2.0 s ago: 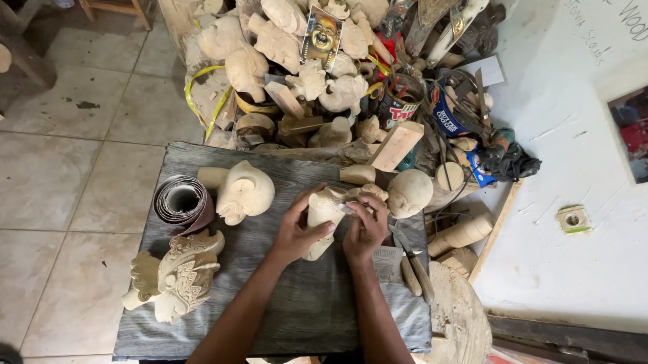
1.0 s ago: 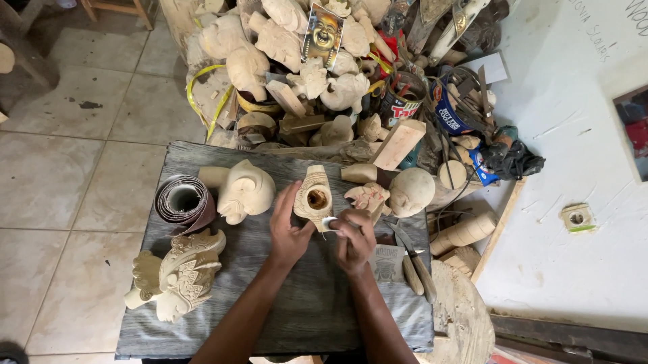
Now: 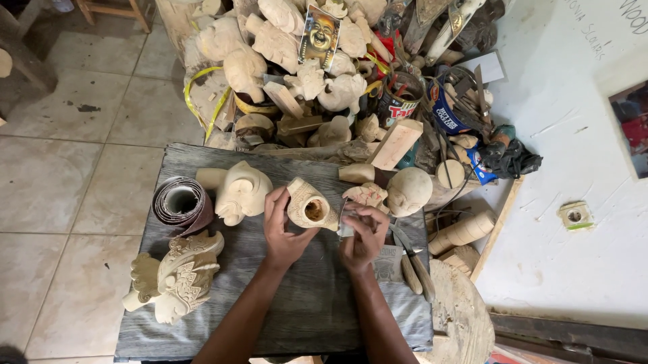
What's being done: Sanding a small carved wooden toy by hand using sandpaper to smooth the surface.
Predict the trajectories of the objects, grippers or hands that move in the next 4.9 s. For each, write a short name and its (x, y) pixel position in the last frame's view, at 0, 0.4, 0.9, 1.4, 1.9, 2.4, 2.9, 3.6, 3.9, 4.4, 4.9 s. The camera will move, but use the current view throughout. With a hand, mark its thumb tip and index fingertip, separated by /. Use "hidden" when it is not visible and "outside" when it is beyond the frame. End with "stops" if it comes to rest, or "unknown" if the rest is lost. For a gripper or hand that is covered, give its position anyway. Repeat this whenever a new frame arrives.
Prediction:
carved wooden puppet torso: (311, 205) (307, 201) (309, 201) (306, 199) (304, 195) (309, 193) (304, 189) stops
small folded piece of sandpaper: (349, 219) (340, 213) (341, 218) (354, 213) (335, 212) (342, 210) (336, 208) (327, 208) (329, 203) (327, 211) (336, 202)
left hand: (321, 216)/(290, 186) (320, 209)/(290, 183) (327, 219)/(292, 190) (329, 212)/(292, 180) (333, 224)/(295, 175) (296, 198)/(296, 183) (319, 209)/(298, 182) stops
right hand: (353, 220)/(341, 219) (328, 226)/(341, 215) (346, 217)/(337, 212) (356, 220)/(347, 209) (340, 213)/(329, 210) (343, 209)/(338, 203) (343, 211)/(332, 206) (339, 207)/(326, 204) (341, 203)/(328, 201) (341, 209)/(325, 208) (349, 202)/(335, 200)

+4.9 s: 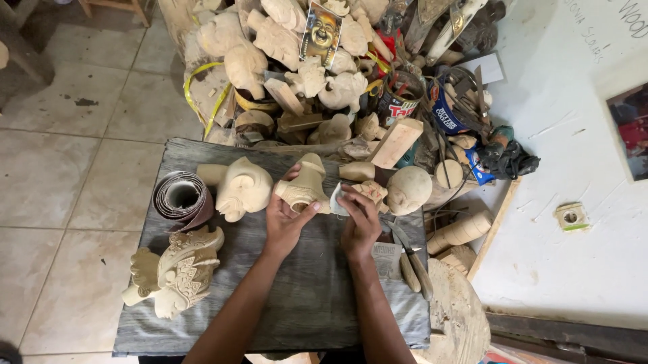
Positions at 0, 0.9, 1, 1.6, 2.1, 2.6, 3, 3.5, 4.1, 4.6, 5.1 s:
small folded piece of sandpaper: (338, 200) (330, 204) (326, 213) (330, 207) (334, 203) (331, 200) (325, 214) (333, 198) (334, 209) (344, 196) (330, 205)
right hand: (351, 201)/(336, 198) (347, 203)/(331, 201) (343, 207)/(327, 207) (345, 204)/(328, 204) (352, 204)/(335, 200) (349, 200)/(332, 198) (340, 209)/(322, 207) (347, 199)/(331, 197) (334, 212)/(335, 208) (349, 202)/(346, 194) (342, 202)/(330, 204)

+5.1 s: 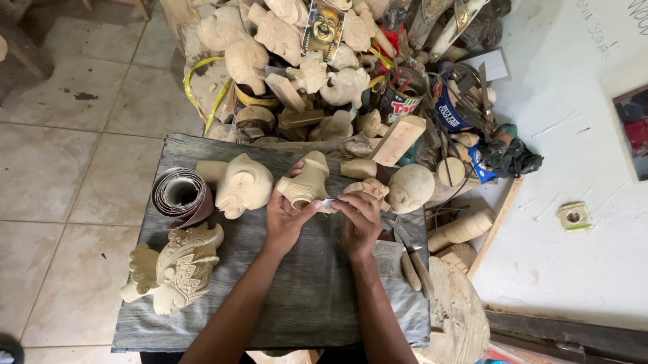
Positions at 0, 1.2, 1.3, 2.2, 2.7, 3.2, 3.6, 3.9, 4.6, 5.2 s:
small folded piece of sandpaper: (330, 204) (327, 223) (333, 212) (339, 202) (342, 203) (332, 215) (338, 206) (336, 211) (329, 221) (332, 219)
right hand: (342, 201)/(330, 203) (333, 213)/(325, 217) (341, 204)/(330, 207) (347, 197)/(334, 198) (348, 198)/(337, 198) (339, 204)/(327, 209) (346, 198)/(334, 201) (343, 202)/(330, 207) stops

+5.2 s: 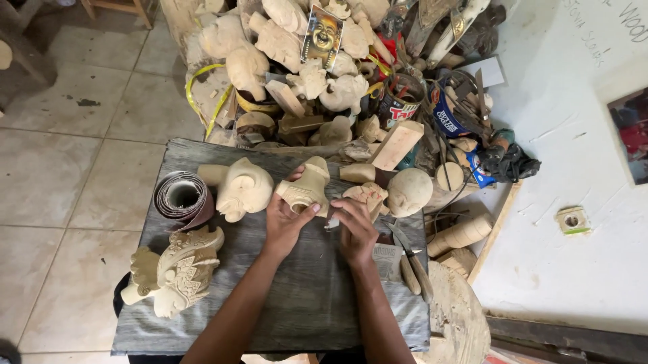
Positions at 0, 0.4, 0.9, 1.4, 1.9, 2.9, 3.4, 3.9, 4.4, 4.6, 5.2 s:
small folded piece of sandpaper: (332, 221) (337, 210) (333, 219) (326, 227) (343, 205) (342, 210) (333, 211) (328, 208) (338, 188) (324, 199) (325, 201)
right hand: (340, 209)/(328, 215) (345, 202)/(335, 204) (342, 207)/(329, 211) (335, 216)/(322, 222) (352, 200)/(342, 199) (350, 204)/(341, 204) (340, 204)/(331, 204) (336, 205)/(328, 201) (340, 198)/(337, 189) (329, 208)/(323, 198) (325, 211)/(323, 201)

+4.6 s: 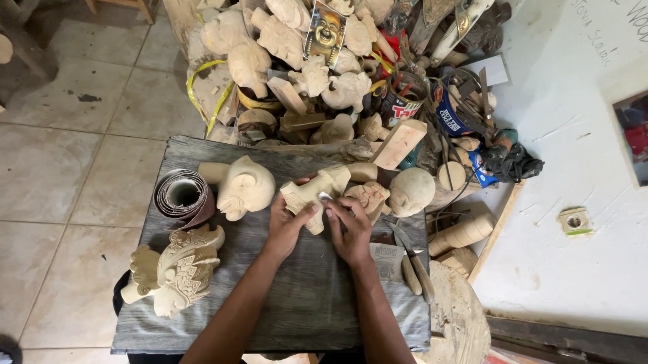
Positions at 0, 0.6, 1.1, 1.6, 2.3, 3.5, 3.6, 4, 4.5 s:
small folded piece of sandpaper: (325, 198) (326, 200) (332, 202) (342, 191) (331, 197) (328, 212) (333, 209) (319, 219) (325, 216)
left hand: (321, 205)/(308, 178) (312, 198)/(301, 179) (313, 198)/(306, 186) (310, 196)/(305, 184) (308, 194)/(303, 181) (311, 189)/(304, 174) (311, 192)/(302, 176) (310, 194)/(301, 178) (317, 197)/(303, 180)
right hand: (330, 207)/(324, 198) (325, 211)/(323, 201) (328, 210)/(329, 203) (338, 200)/(338, 192) (331, 206)/(328, 198) (333, 211)/(325, 212) (341, 209)/(332, 209) (330, 211)/(319, 215) (335, 208)/(325, 212)

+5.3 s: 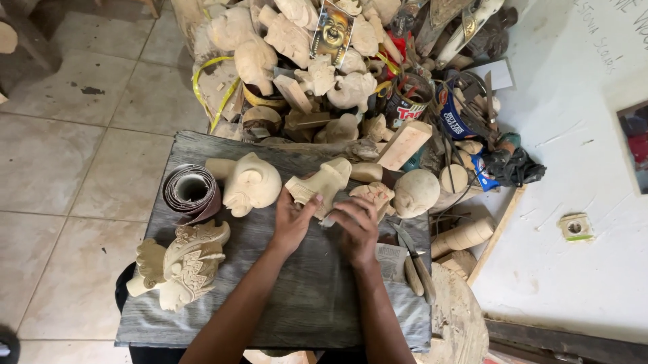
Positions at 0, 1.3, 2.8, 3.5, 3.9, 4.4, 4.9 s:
small folded piece of sandpaper: (328, 219) (343, 210) (331, 215) (325, 220) (321, 223) (331, 216) (328, 219)
right hand: (340, 211)/(330, 214) (360, 202)/(343, 204) (344, 206)/(331, 211) (343, 210)/(328, 216) (339, 213)/(323, 218) (343, 208)/(331, 212) (341, 211)/(328, 214)

